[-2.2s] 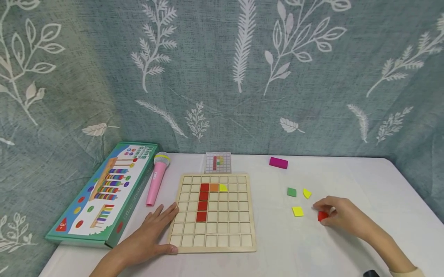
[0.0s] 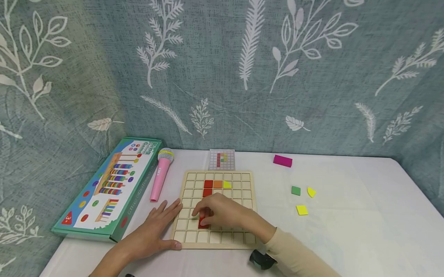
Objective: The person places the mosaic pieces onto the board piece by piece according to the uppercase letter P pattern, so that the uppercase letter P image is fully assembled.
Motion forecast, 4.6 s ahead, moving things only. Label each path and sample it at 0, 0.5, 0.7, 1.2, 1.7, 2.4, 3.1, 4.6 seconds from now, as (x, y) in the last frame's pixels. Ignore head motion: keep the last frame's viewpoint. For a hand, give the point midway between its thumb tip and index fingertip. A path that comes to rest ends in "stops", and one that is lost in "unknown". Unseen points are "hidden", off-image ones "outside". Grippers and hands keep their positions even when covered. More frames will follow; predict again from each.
green square mosaic tile: (296, 190) (296, 190) (296, 190) (296, 190) (296, 190) (296, 190) (277, 195) (217, 202)
right hand: (190, 218) (190, 219) (190, 218) (218, 201) (260, 192) (282, 189) (264, 187) (204, 194)

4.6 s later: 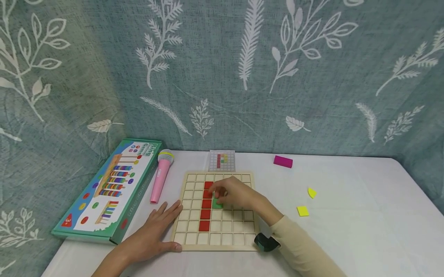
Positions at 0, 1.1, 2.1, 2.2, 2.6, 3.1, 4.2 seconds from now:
yellow quarter-circle mosaic tile: (312, 193) (312, 193) (312, 191) (311, 191) (306, 190) (286, 187) (229, 202)
right hand: (204, 195) (234, 185) (298, 188) (298, 189) (292, 188) (274, 183) (218, 194)

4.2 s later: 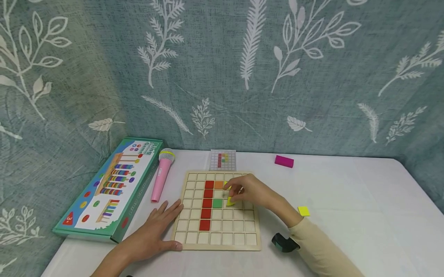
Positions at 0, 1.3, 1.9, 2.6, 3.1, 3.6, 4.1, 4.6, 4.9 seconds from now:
yellow square mosaic tile: (304, 211) (304, 211) (304, 211) (303, 212) (302, 212) (284, 207) (258, 197) (236, 191) (230, 192)
right hand: (219, 194) (220, 193) (273, 194) (288, 209) (284, 205) (269, 200) (245, 191) (223, 185) (216, 185)

